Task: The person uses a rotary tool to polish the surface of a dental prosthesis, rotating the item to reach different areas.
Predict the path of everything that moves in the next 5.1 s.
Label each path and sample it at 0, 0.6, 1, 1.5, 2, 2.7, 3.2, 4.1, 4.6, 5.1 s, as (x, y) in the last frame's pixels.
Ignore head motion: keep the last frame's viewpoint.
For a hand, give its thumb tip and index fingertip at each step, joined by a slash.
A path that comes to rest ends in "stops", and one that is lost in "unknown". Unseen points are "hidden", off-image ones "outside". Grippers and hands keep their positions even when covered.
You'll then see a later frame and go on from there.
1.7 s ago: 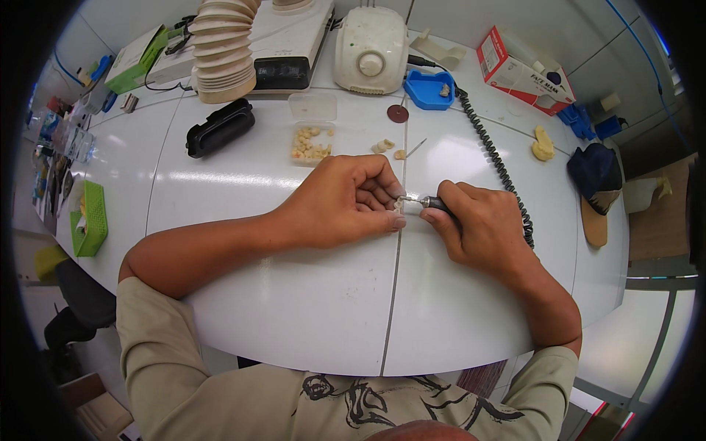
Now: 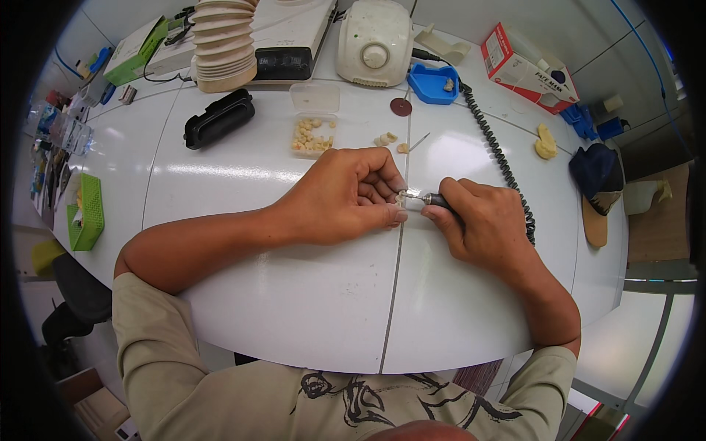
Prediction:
left hand: (402, 220)/(395, 195) (402, 222)/(395, 195) (404, 222)/(392, 197) (406, 224)/(392, 197) (389, 222)/(381, 196) (393, 217)/(386, 190) (390, 218)/(386, 193) stops

